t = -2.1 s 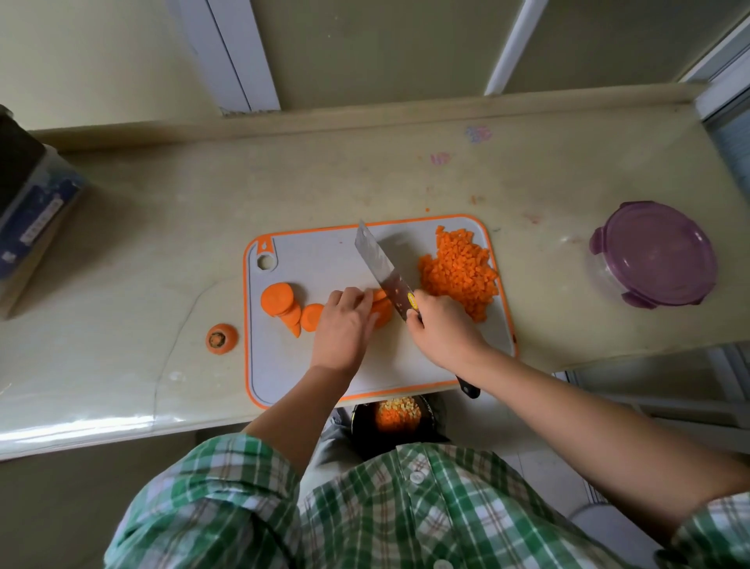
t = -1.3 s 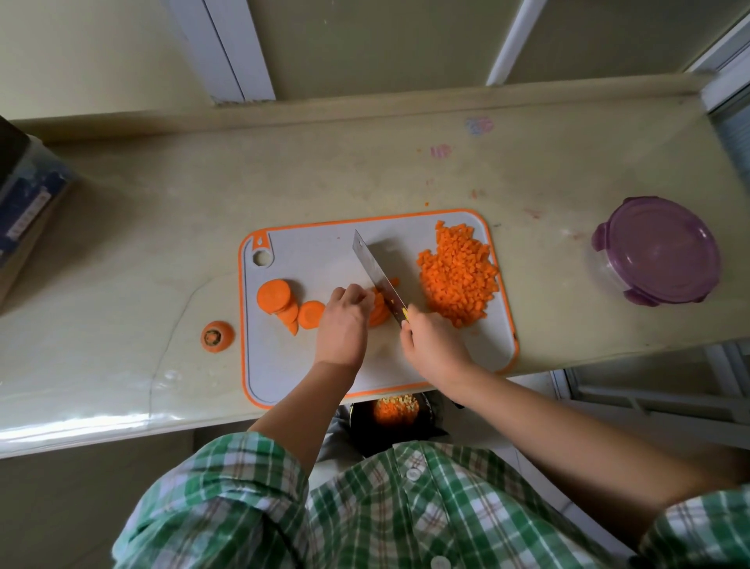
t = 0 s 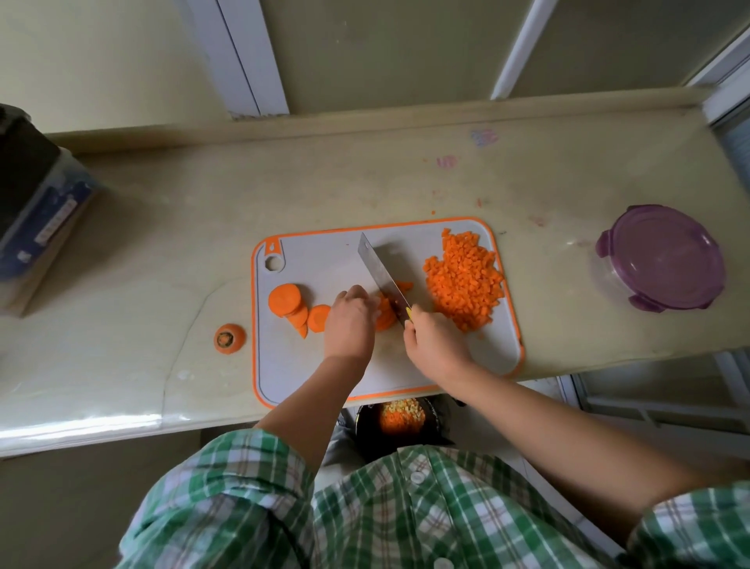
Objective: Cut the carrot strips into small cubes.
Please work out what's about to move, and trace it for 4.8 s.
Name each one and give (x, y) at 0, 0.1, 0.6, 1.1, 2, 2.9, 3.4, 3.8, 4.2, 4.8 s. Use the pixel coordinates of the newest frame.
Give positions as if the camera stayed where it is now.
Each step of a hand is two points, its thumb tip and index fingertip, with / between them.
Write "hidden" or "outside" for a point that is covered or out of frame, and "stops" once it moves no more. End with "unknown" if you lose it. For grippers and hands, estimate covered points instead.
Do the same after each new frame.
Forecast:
cleaver with black handle: (398, 299) (399, 298) (398, 298) (390, 300) (387, 303) (388, 309) (385, 308) (380, 306) stops
left hand: (374, 307)/(374, 309) (374, 307)/(374, 307) (375, 315)/(375, 310) (375, 315)/(375, 315) (372, 319)/(370, 316) (368, 325)/(365, 319) (368, 323)/(362, 321) (362, 324)/(365, 317) (361, 324)/(363, 322) (361, 326)/(361, 316)
right hand: (410, 321)/(412, 327) (409, 319)/(414, 326) (410, 316)/(415, 319) (404, 324)/(406, 328) (404, 325)/(406, 330) (402, 329)/(406, 334) (398, 330)/(403, 337) (396, 323)/(400, 328) stops

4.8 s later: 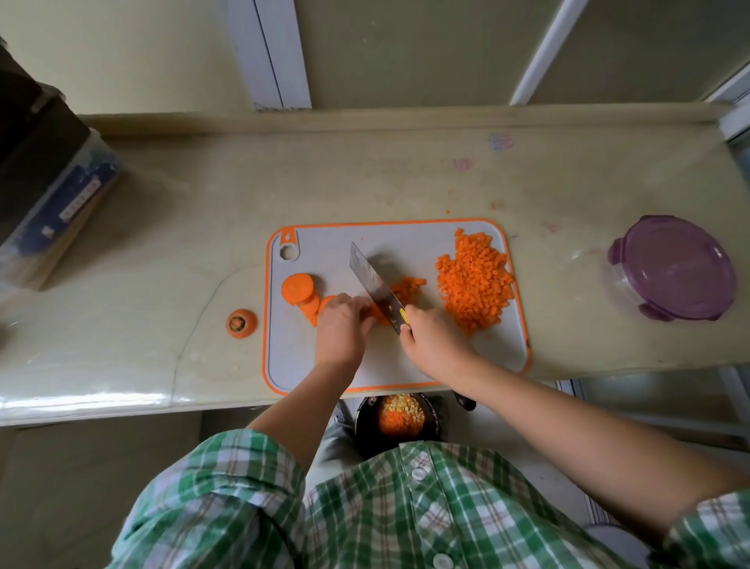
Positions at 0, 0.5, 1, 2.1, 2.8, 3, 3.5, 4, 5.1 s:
cleaver with black handle: (390, 303) (387, 307) (388, 305) (387, 308) (402, 295) (418, 287) (426, 307) (398, 299) (450, 283)
bunch of carrot strips: (384, 305) (383, 304) (389, 301) (397, 297) (390, 301) (395, 302) (441, 289) hidden hidden
left hand: (371, 319)/(371, 309) (372, 319)/(369, 312) (369, 320)/(364, 312) (364, 316)/(367, 312) (376, 313)/(369, 312) (356, 302)/(353, 304) (347, 320)/(348, 311) (354, 308)/(355, 301) (416, 267)/(416, 288)
right hand: (404, 321)/(408, 326) (400, 327)/(402, 332) (400, 320)/(406, 324) (399, 324)/(404, 329) (409, 316)/(414, 319) (424, 305)/(430, 314) (434, 324)/(436, 329) (407, 312)/(410, 316) (452, 304)/(460, 300)

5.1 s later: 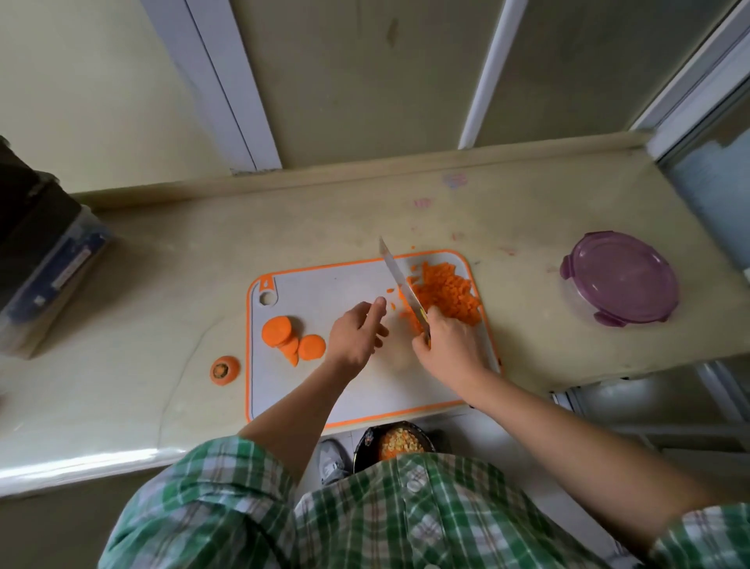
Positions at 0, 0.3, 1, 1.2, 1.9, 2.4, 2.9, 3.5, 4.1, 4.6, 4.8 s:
cleaver with black handle: (416, 310) (397, 307) (394, 321) (388, 322) (359, 306) (368, 328) (372, 327) (401, 326) stops
stack of round carrot slices: (277, 331) (277, 331) (277, 331) (277, 331) (277, 331) (279, 329) (282, 332) (380, 338) stops
left hand: (382, 298)/(386, 318) (387, 310)/(399, 318) (378, 307)/(390, 325) (373, 310)/(382, 327) (347, 295)/(357, 308) (274, 345)/(267, 311) (288, 343)/(274, 314) (369, 353)/(375, 313) (375, 350)/(360, 328) (370, 339)/(358, 327) (378, 341)/(360, 325)
right hand: (420, 329)/(428, 324) (409, 336)/(414, 322) (409, 307)/(406, 284) (403, 306)/(402, 280) (358, 345)/(352, 302) (377, 337)/(381, 343) (386, 338)/(393, 345) (415, 340)/(421, 343) (410, 344)/(413, 345) (410, 342)/(409, 339) (414, 341)/(416, 340)

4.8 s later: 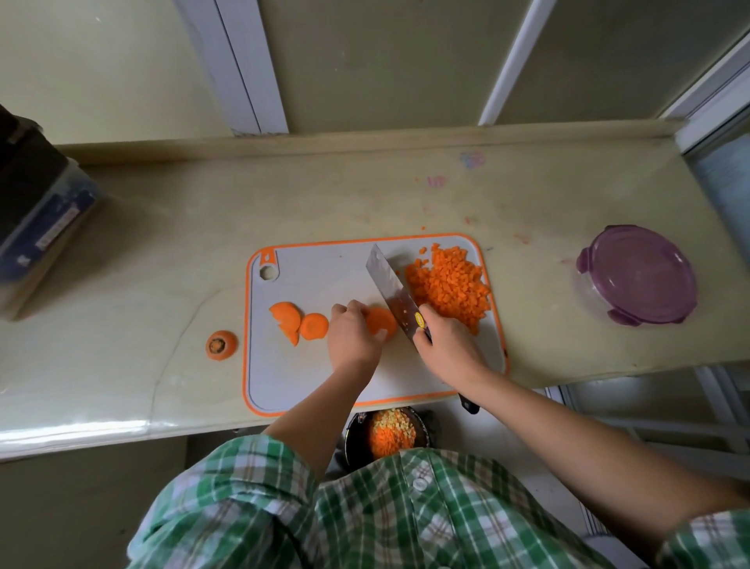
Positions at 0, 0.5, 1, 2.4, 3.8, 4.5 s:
left hand: (382, 325)/(364, 307) (376, 346)/(370, 321) (377, 344)/(371, 313) (378, 330)/(371, 313) stops
right hand: (421, 329)/(423, 328) (422, 325)/(423, 326) (423, 337)/(425, 337) (418, 329)/(417, 324) (406, 330)/(407, 329) (411, 329)/(411, 328)

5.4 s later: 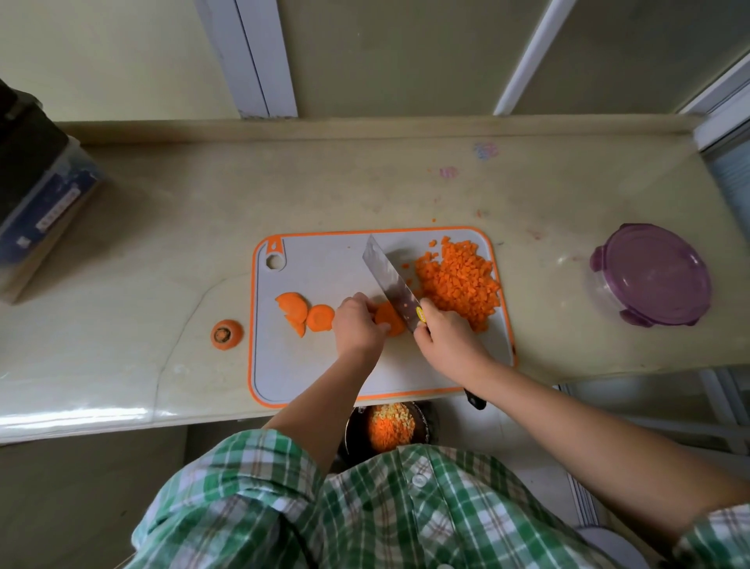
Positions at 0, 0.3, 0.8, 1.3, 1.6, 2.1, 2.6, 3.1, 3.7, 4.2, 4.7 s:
cleaver with black handle: (408, 304) (404, 310) (399, 308) (402, 310) (396, 308) (405, 305) (396, 313) (398, 312) (395, 316) stops
left hand: (387, 326)/(376, 312) (383, 326)/(377, 312) (382, 328)/(379, 314) (378, 320)/(374, 312) (376, 324)/(376, 313) (377, 322)/(372, 314) (372, 324)/(378, 320) (374, 322)/(376, 316) (373, 324)/(377, 321) (375, 321)/(377, 321) (372, 326)/(374, 330)
right hand: (422, 322)/(422, 319) (416, 329)/(419, 329) (411, 330)/(411, 321) (416, 328)/(415, 328) (407, 332)/(408, 329) (419, 324)/(419, 324) (409, 334)/(408, 331) (414, 332)/(413, 329) (408, 335)/(409, 332) (410, 331)/(409, 327) (408, 337)/(408, 336)

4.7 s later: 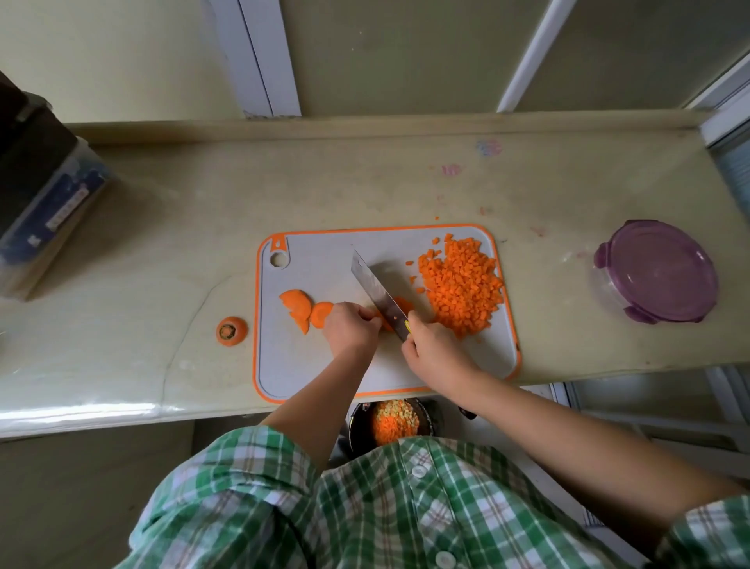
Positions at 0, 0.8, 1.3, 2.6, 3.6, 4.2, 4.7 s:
cleaver with black handle: (395, 313) (401, 306) (459, 286) (394, 305) (391, 304) (397, 297) (385, 305)
stack of round carrot slices: (394, 314) (386, 318) (407, 306) (378, 311) (375, 311) stops
left hand: (375, 323)/(377, 327) (378, 322)/(377, 326) (382, 319)/(420, 300) (379, 330)/(368, 302) (379, 322)/(371, 297) (378, 321)/(367, 295) (375, 319)/(365, 306)
right hand: (410, 334)/(410, 333) (413, 325)/(416, 326) (463, 301)/(460, 302) (405, 327)/(406, 319) (402, 324)/(403, 317) (409, 313)/(411, 316) (399, 323)/(400, 320)

